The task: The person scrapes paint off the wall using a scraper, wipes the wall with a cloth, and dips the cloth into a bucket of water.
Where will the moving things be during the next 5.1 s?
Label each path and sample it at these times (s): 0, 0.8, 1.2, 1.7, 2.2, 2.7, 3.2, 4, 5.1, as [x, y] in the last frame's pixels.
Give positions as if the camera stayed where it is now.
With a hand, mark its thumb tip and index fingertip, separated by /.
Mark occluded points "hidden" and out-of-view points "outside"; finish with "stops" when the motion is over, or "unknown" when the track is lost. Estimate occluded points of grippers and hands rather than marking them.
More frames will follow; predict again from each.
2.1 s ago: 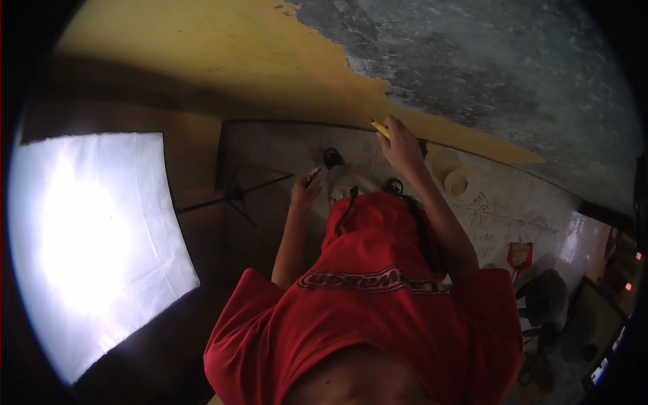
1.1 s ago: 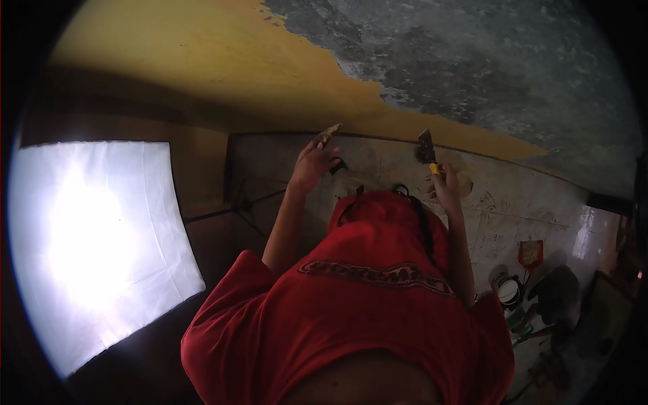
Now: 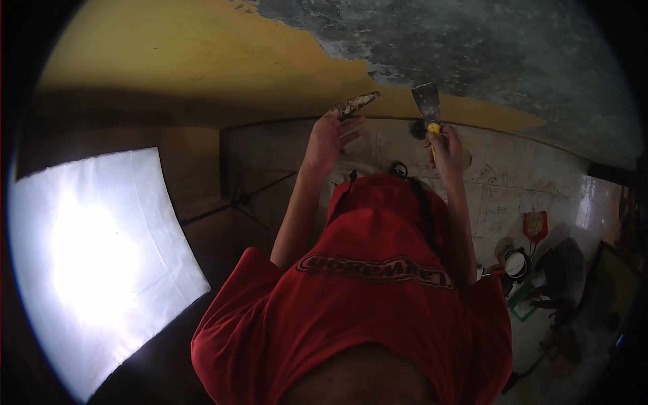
yellow-handled scraper: [432, 122] [422, 117] [418, 120] [390, 88] [382, 78] [367, 78] [363, 83] [359, 82] [356, 77]
paint-crusted metal scraper: [356, 103] [380, 127] [382, 130] [372, 92] [369, 78] [351, 77] [357, 83] [355, 82] [348, 77]
left hand: [334, 112]/[349, 105] [368, 129]/[376, 127] [381, 133]/[387, 133] [365, 87]/[378, 88] [358, 66]/[372, 67] [342, 63]/[353, 66] [347, 67]/[362, 65] [341, 67]/[358, 65] [332, 63]/[353, 57]
right hand: [433, 133]/[433, 133] [415, 123]/[416, 120] [411, 126]/[413, 122] [392, 97]/[399, 93] [382, 86]/[387, 81] [366, 87]/[370, 81] [359, 91]/[365, 87] [355, 88]/[363, 91] [352, 82]/[364, 84]

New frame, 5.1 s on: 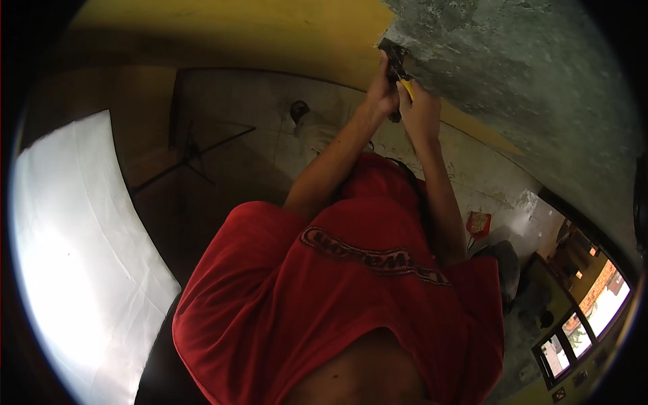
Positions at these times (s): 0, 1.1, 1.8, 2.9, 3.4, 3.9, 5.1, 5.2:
yellow-handled scraper: [402, 78] [422, 135] hidden [429, 193] [384, 144] [379, 143] stops
paint-crusted metal scraper: [392, 73] [257, 184] [288, 164] [318, 206] [373, 179] [367, 174] [333, 184] [322, 190]
dark patterned cloth: [394, 113] [394, 113] [394, 113] [394, 113] [394, 113] [394, 113] [426, 185] [432, 193]
left hand: [380, 51]/[406, 53] [253, 182]/[255, 179] [290, 169]/[291, 161] [322, 211]/[318, 203] [374, 179]/[373, 180] [369, 175]/[369, 176] [336, 185]/[336, 183] [322, 192]/[323, 190]
right hand: [399, 85]/[408, 91] [421, 144]/[423, 144] [397, 227]/[394, 231] [431, 198]/[435, 199] [389, 150]/[392, 150] [389, 133]/[395, 125] [436, 186]/[427, 177] [444, 194]/[433, 185]

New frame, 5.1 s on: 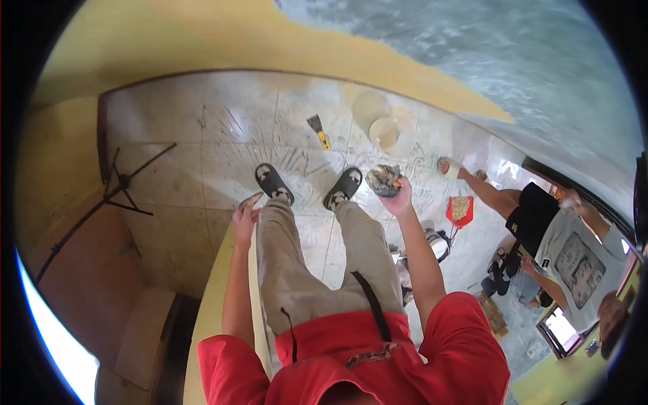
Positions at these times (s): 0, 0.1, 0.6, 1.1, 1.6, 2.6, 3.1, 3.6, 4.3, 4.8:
paint-crusted metal scraper: [250, 201] [233, 213] [192, 246] [191, 215] [203, 237] [219, 256] [227, 300] [181, 252] [168, 228] [158, 207]
dark patterned cloth: [384, 180] [393, 191] [403, 224] [401, 251] [415, 233] [449, 224] [435, 180] [358, 104] [300, 12] outside
left hand: [252, 203]/[255, 199] [233, 217]/[237, 212] [186, 244]/[193, 239] [190, 217]/[193, 209] [202, 237]/[206, 230] [217, 258]/[217, 249] [229, 303]/[229, 292] [180, 252]/[184, 244] [171, 265]/[179, 258] [160, 214]/[165, 204]
right hand: [399, 179]/[384, 167] [413, 189]/[394, 179] [437, 218]/[410, 205] [423, 245]/[409, 238] [437, 227]/[424, 219] [467, 220]/[456, 207] [450, 169]/[438, 162] [381, 87]/[371, 90] [323, 2]/outside outside

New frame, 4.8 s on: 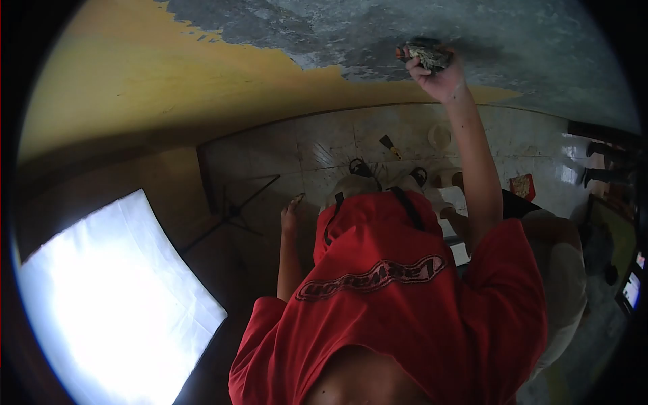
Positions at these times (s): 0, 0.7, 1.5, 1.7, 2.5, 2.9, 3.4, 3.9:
paint-crusted metal scraper: [296, 201] [305, 227] [307, 226] [310, 223] [316, 219] [310, 209] [301, 203] [334, 243]
dark patterned cloth: [426, 56] [345, 68] [446, 123] [428, 122] outside [586, 44] outside [350, 89]
left hand: [298, 205]/[299, 200] [307, 227]/[309, 221] [307, 223]/[312, 222] [312, 221]/[315, 217] [320, 221]/[317, 214] [310, 206]/[316, 202] [299, 203]/[303, 201] [333, 243]/[337, 242]
right hand: [433, 46]/[407, 47] [337, 73]/[344, 62] [436, 107]/[439, 112] [429, 106]/[423, 113] outside unknown

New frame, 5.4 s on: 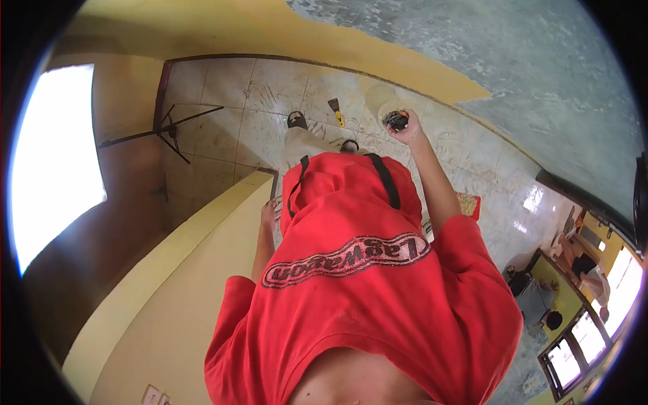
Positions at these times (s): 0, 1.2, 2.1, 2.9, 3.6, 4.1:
paint-crusted metal scraper: [272, 204] [306, 109] [350, 133] stops
dark patterned cloth: [396, 120] [379, 135] [388, 121] [396, 120] [393, 117] [388, 117]
left hand: [274, 199]/[277, 198] [309, 111]/[309, 111] [351, 134]/[352, 136] stops
right hand: [403, 108]/[395, 112] [381, 129]/[387, 135] [384, 122]/[390, 123] [394, 119]/[400, 121] [392, 117]/[400, 114] [391, 113]/[391, 115]

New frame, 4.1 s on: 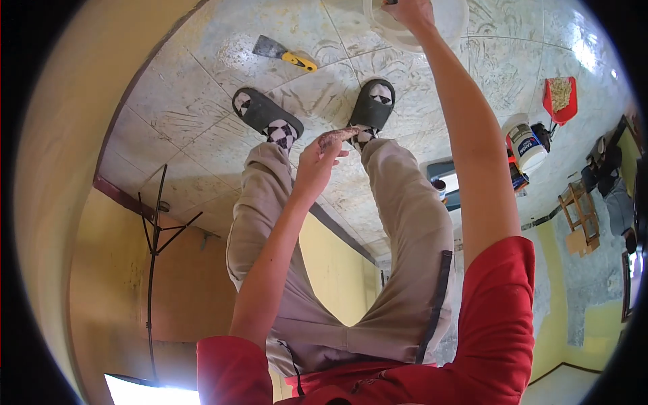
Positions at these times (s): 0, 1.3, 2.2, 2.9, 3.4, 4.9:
dark patterned cloth: [391, 3] [385, 17] hidden hidden hidden [393, 4]
right hand: outside [378, 18]/outside outside [401, 12]/outside [382, 14]/[384, 4] [391, 8]/outside

